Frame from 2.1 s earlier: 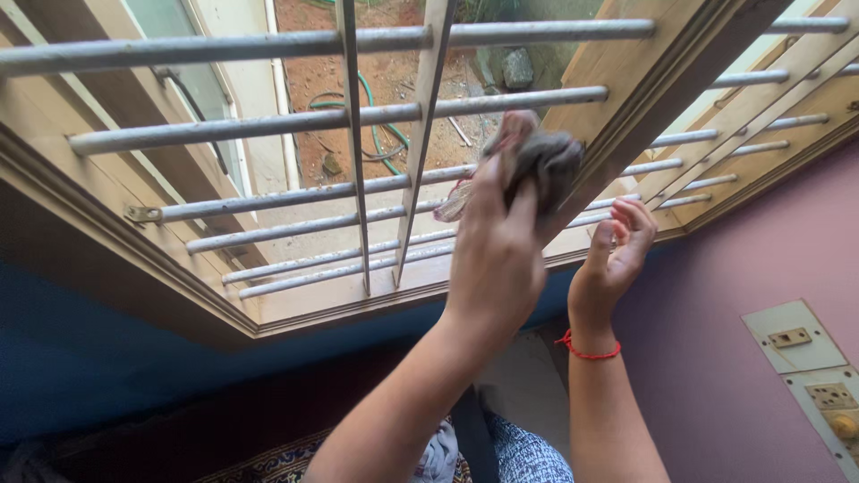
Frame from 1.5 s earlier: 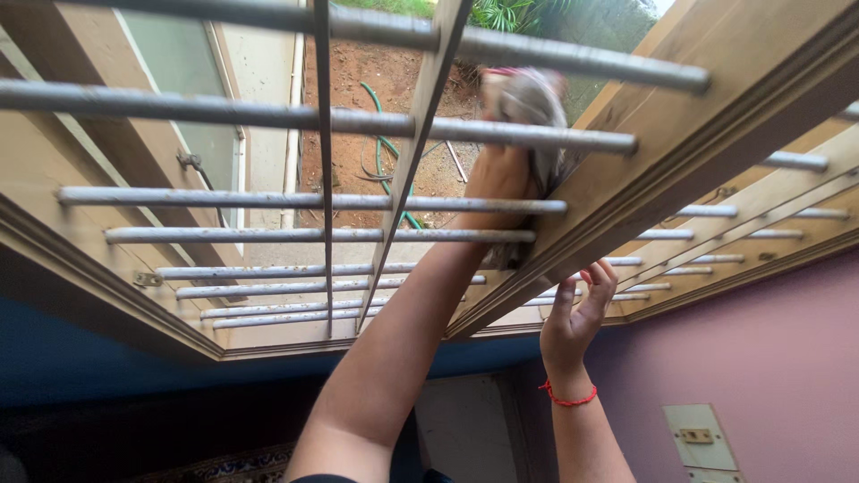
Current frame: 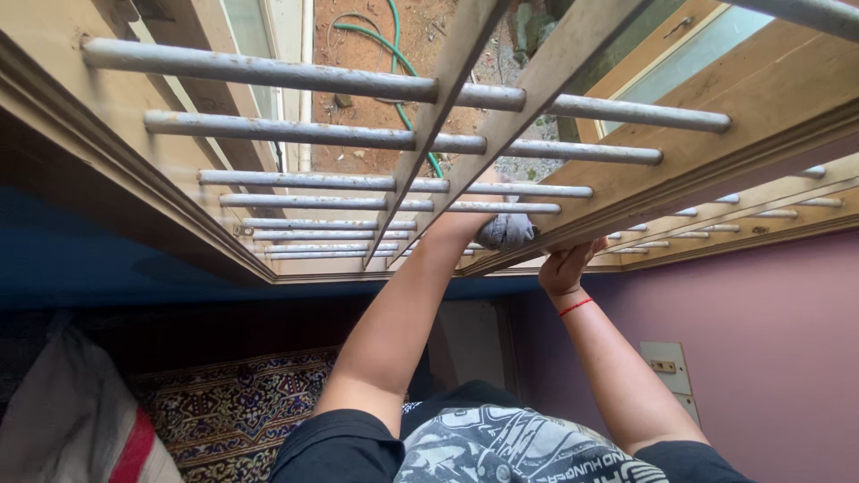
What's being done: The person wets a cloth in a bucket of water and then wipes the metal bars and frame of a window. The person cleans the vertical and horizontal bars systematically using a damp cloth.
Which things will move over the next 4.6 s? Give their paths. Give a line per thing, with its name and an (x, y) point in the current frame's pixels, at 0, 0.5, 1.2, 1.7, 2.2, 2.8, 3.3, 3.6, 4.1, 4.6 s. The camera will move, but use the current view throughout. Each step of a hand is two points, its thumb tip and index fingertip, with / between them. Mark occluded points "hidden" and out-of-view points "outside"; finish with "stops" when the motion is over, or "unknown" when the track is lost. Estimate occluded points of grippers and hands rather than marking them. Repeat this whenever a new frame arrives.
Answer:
grey cleaning cloth: (505, 229) (605, 104) (614, 117) (552, 167) (504, 224) (491, 224) (480, 225) (474, 225) (520, 233) (798, 148)
left hand: (529, 186)/(532, 170) (608, 116)/(614, 80) (611, 140)/(623, 130) (515, 176)/(519, 177) (504, 186)/(504, 189) (495, 188)/(493, 189) (490, 213)/(488, 210) (487, 213)/(488, 210) (505, 274)/(526, 250) (764, 189)/(788, 79)
right hand: (562, 243)/(591, 216) (588, 270)/(585, 263) (578, 194)/(576, 185) (578, 198)/(575, 188) (586, 209)/(571, 198) (608, 279)/(595, 272) (633, 292)/(620, 290) (624, 298)/(615, 294) (592, 254)/(588, 250) (776, 304)/(760, 264)

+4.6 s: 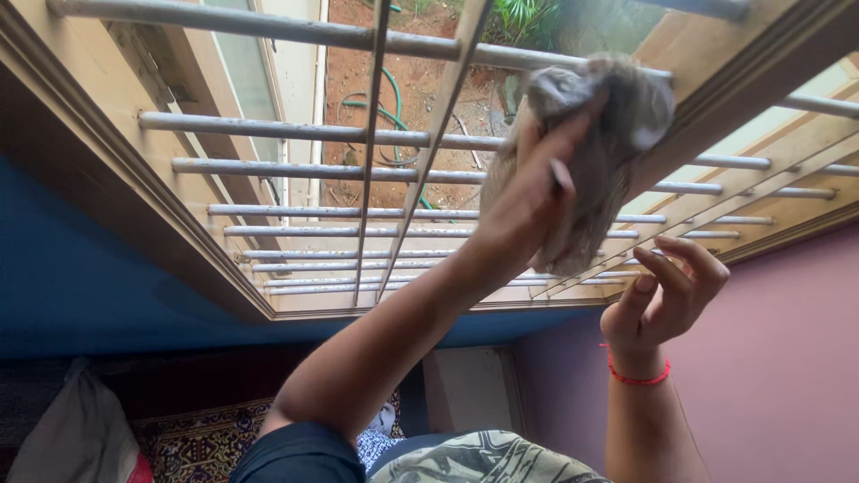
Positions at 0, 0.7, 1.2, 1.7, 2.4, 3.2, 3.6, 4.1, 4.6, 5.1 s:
grey cleaning cloth: (597, 148) (625, 46) outside (552, 116) (509, 195) (479, 244) (508, 166) (548, 142) (514, 178) (486, 202)
right hand: (647, 276)/(638, 248) (651, 287)/(641, 272) (676, 278)/(669, 270) (678, 280)/(664, 266) (496, 270)/(490, 236) (489, 228)/(495, 198) (489, 211)/(490, 196) (538, 271)/(531, 249) (617, 266)/(608, 267) (680, 313)/(675, 307)

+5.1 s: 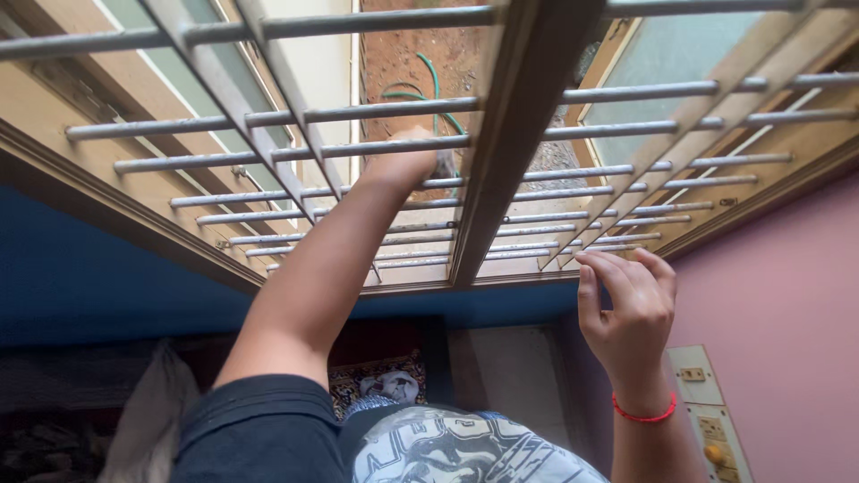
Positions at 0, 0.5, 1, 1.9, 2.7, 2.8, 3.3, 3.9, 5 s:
grey cleaning cloth: (438, 172) (504, 222) (687, 185) outside (547, 23) (554, 36) (530, 136) (574, 150) (517, 190)
left hand: (433, 144)/(439, 139) (485, 244)/(494, 223) (586, 167)/(592, 123) (546, 108)/(530, 64) (555, 113)/(535, 72) (548, 114)/(525, 75) (536, 222)/(554, 205) (454, 106)/(450, 79) (462, 118)/(455, 115)
right hand: (587, 263)/(583, 256) (586, 290)/(576, 255) (693, 209)/(701, 188) outside (532, 5)/(520, 17) (530, 9)/(524, 26) (509, 90)/(508, 92) (542, 77)/(542, 79) (532, 200)/(541, 185)

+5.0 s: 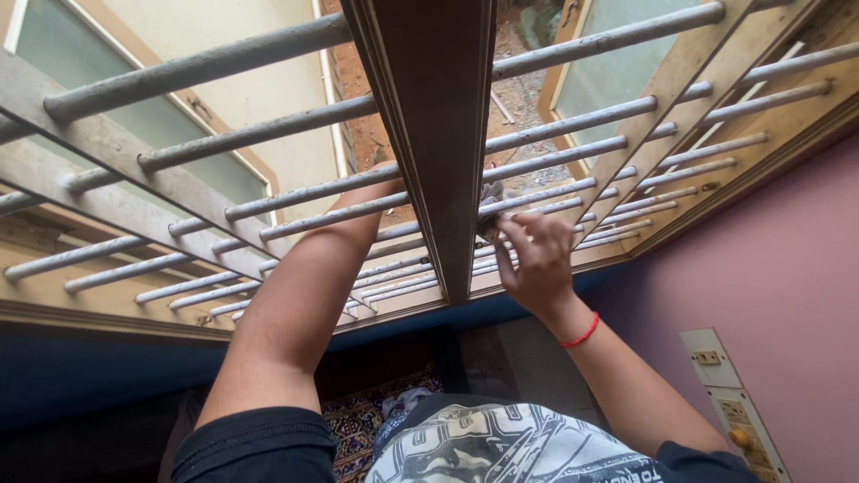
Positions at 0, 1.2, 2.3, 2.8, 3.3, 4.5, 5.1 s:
grey cleaning cloth: (490, 215) (494, 239) (491, 241) (485, 249) (481, 254) hidden (485, 239)
left hand: (426, 142)/(420, 137) (411, 295)/(420, 283) (433, 181)/(432, 183) (427, 181)/(424, 182) (429, 283)/(430, 272) (411, 322)/(418, 287) (414, 323)/(421, 294)
right hand: (496, 241)/(503, 223) (464, 211)/(474, 214) (511, 276)/(510, 258) (483, 259)/(477, 254) (481, 229)/(483, 226) (448, 208)/(445, 195) (495, 248)/(490, 228)

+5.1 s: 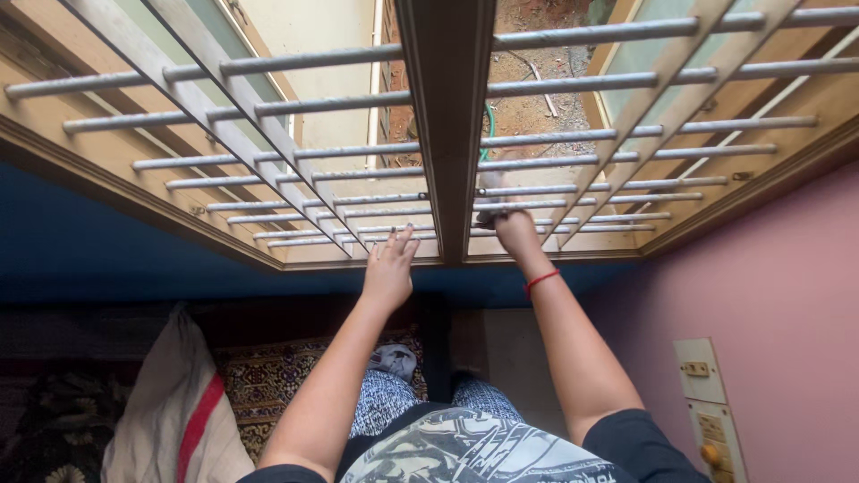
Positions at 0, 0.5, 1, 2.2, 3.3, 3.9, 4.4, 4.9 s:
grey cleaning cloth: (493, 201) (508, 281) (477, 280) (386, 243) (425, 242) (410, 232) (408, 249) (412, 247)
left hand: (402, 268)/(415, 241) (461, 282)/(470, 263) (405, 267)/(404, 253) (384, 248)/(383, 234) (436, 269)/(438, 254) (437, 250)/(429, 231) (391, 243)/(412, 234) (404, 234)/(424, 227)
right hand: (501, 212)/(500, 191) (547, 272)/(518, 268) (536, 269)/(520, 263) (448, 237)/(449, 229) (432, 224)/(453, 203) (442, 264)/(449, 251) (418, 266)/(425, 254) (405, 260)/(409, 237)

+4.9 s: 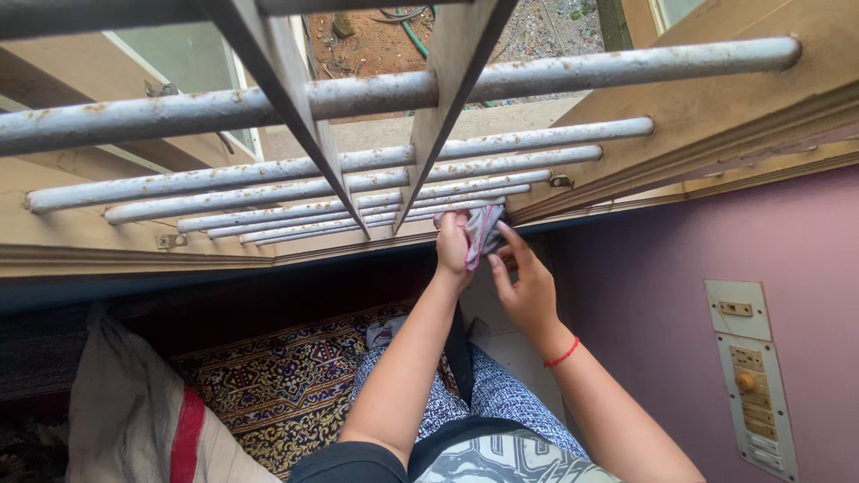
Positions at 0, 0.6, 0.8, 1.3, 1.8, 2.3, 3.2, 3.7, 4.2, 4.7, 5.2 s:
grey cleaning cloth: (481, 229) (480, 252) (487, 237) (497, 207) (493, 212) (496, 215) (471, 240) (484, 225) (483, 220) (480, 217) (476, 230)
left hand: (451, 205)/(477, 193) (462, 243)/(472, 234) (459, 231)/(477, 221) (466, 214)/(497, 206) (468, 214)/(501, 220) (469, 222)/(497, 215) (455, 219)/(484, 215) (477, 233)/(489, 225) (470, 230)/(473, 219) (465, 222)/(460, 223) (452, 206)/(448, 206)
right hand: (493, 257)/(499, 225) (509, 257)/(513, 248) (522, 251)/(528, 234) (477, 229)/(487, 203) (486, 239)/(495, 202) (491, 248)/(496, 205) (482, 234)/(486, 214) (487, 255)/(486, 219) (468, 232)/(469, 219) (467, 237)/(468, 214) (488, 272)/(480, 247)

